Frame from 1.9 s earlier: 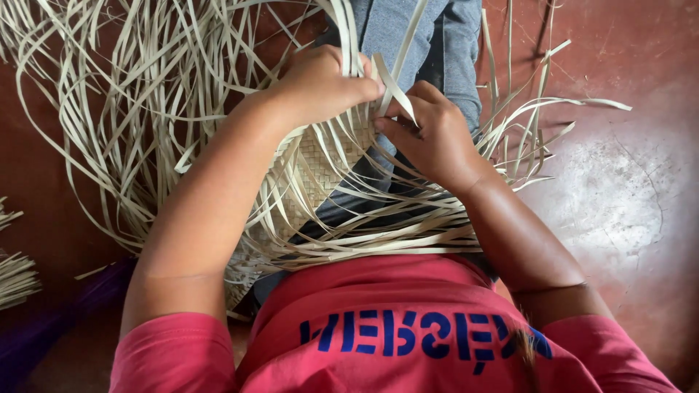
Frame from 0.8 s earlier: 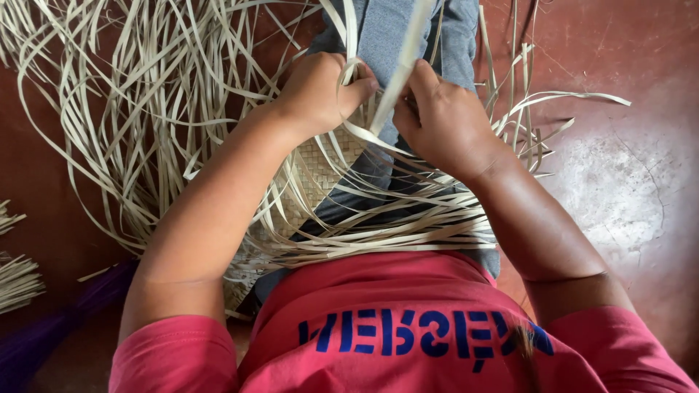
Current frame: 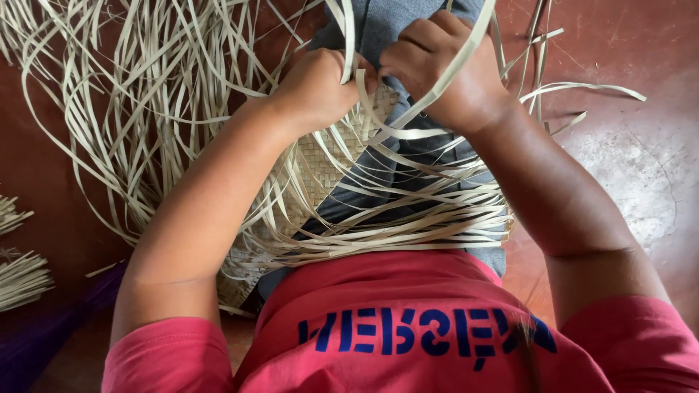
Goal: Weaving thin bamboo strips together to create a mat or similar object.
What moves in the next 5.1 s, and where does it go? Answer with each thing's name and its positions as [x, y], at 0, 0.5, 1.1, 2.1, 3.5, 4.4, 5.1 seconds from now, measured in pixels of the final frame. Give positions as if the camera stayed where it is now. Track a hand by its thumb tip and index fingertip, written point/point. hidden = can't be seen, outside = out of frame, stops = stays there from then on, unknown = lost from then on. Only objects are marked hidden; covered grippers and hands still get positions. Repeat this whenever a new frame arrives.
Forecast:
left hand: [365, 88]/[369, 87] [372, 96]/[365, 99] [372, 63]/[369, 66] [368, 4]/outside [378, 75]/[377, 84] [375, 85]/[377, 94] [379, 79]/[382, 84]
right hand: [391, 62]/[391, 61] [395, 2]/[409, 1] [338, 156]/[321, 121] [377, 100]/[376, 90] [390, 95]/[385, 94] [388, 93]/[384, 94] [390, 98]/[387, 94]

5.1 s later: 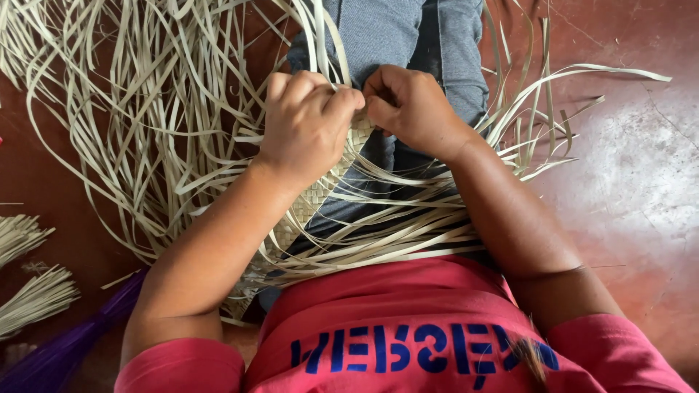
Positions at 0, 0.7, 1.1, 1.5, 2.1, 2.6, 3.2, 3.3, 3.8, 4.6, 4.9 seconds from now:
partly woven bamboo mat with loose strip ends: [303, 202] [302, 199] [297, 190] stops
left hand: [356, 92]/[359, 98] [357, 75]/[364, 57] [314, 95]/[284, 58] [337, 99]/[332, 107] [342, 96]/[328, 110] [340, 94]/[321, 115] [336, 86]/[315, 118] [337, 98]/[314, 124] [339, 98]/[320, 121] [339, 92]/[331, 102] [355, 111]/[342, 91]
right hand: [372, 109]/[368, 105] [367, 106]/[367, 103] [369, 100]/[364, 102] [362, 102]/[363, 102] [362, 93]/[362, 94] [365, 91]/[363, 94] [365, 97]/[363, 99] [363, 97]/[360, 99] [354, 100]/[355, 100] [361, 111]/[360, 104] [361, 107]/[361, 97]

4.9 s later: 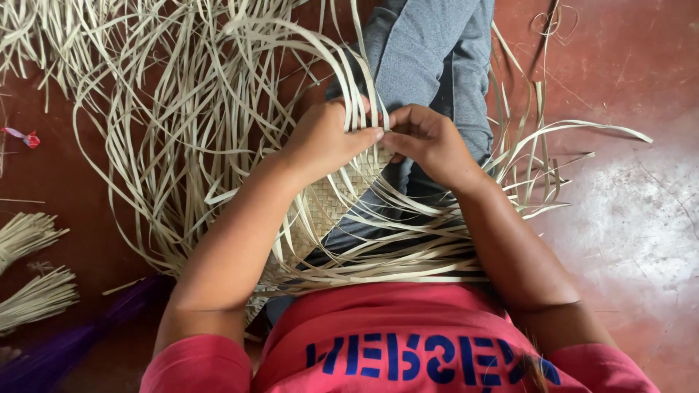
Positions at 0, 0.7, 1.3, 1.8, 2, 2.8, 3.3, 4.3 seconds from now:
partly woven bamboo mat with loose strip ends: [317, 209] [326, 206] [327, 214] [330, 210] stops
left hand: [380, 141]/[368, 123] [380, 105]/[386, 103] [376, 127]/[377, 134] [380, 114]/[385, 114] [381, 103]/[387, 106] [378, 105]/[378, 106] [381, 104]/[381, 107] [384, 108]/[381, 108]
right hand: [383, 138]/[383, 129] [402, 122]/[387, 128] [403, 143]/[394, 134] [400, 147]/[392, 135] [399, 150]/[392, 135] [402, 151]/[401, 132] [404, 144]/[402, 134] [414, 142]/[404, 140]

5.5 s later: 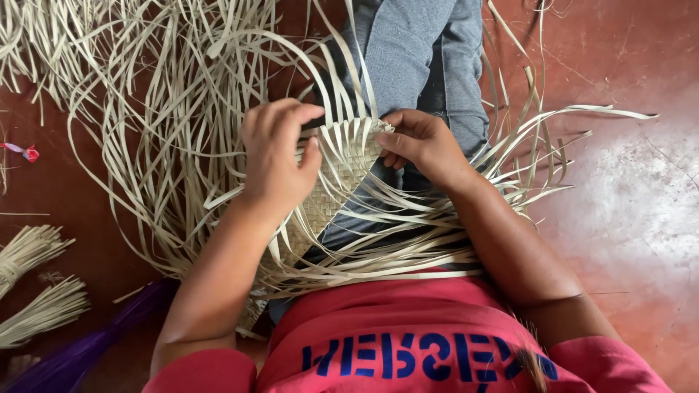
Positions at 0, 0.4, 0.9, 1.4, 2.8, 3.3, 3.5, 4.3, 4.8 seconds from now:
left hand: [321, 133]/[324, 112] [359, 125]/[366, 120] [359, 125]/[365, 120] [364, 140]/[365, 115] [366, 98]/[363, 107] [357, 109]/[358, 119] [359, 113]/[358, 116] [368, 122]/[367, 106] [372, 107]/[368, 103]
right hand: [380, 139]/[379, 132] [379, 143]/[381, 129] [376, 141]/[382, 128] [387, 131]/[392, 126] [386, 121]/[382, 122] [385, 125]/[380, 122] [380, 126]/[377, 121] [383, 119]/[378, 108] [385, 128]/[382, 124]

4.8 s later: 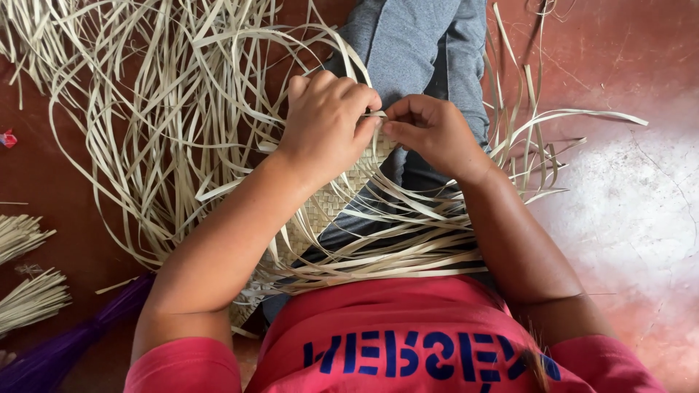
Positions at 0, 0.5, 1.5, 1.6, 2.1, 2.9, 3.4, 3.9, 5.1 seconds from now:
left hand: [377, 109]/[374, 105] [395, 95]/[384, 103] [365, 107]/[366, 125] [368, 109]/[371, 120] [377, 107]/[369, 114] [388, 111]/[378, 118] [377, 122]/[374, 123] [381, 105]/[372, 109] [343, 115]/[344, 120]

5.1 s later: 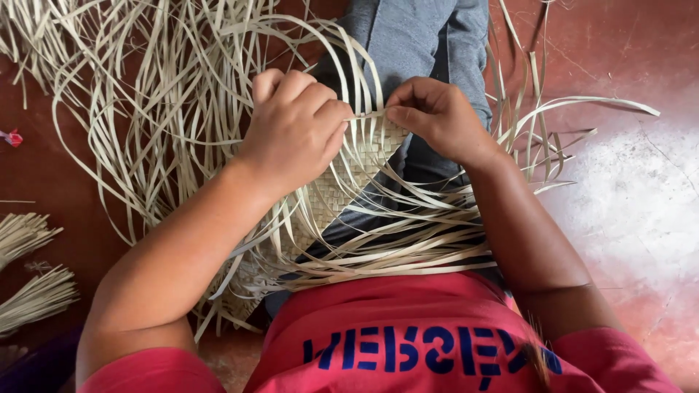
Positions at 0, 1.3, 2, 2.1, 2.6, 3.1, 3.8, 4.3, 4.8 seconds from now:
left hand: [345, 107]/[346, 112] [340, 98]/[339, 98] [337, 103]/[340, 102] [341, 99]/[342, 96] [347, 104]/[347, 100] [349, 92]/[348, 99] [348, 93]/[355, 102] [354, 96]/[356, 102] [357, 98]/[361, 98]
right hand: [393, 113]/[390, 111] [395, 104]/[394, 103] [395, 99]/[391, 99] [397, 96]/[393, 95] [399, 94]/[392, 96] [380, 92]/[368, 77] [359, 122]/[360, 111] [384, 90]/[387, 83] [379, 132]/[390, 134]

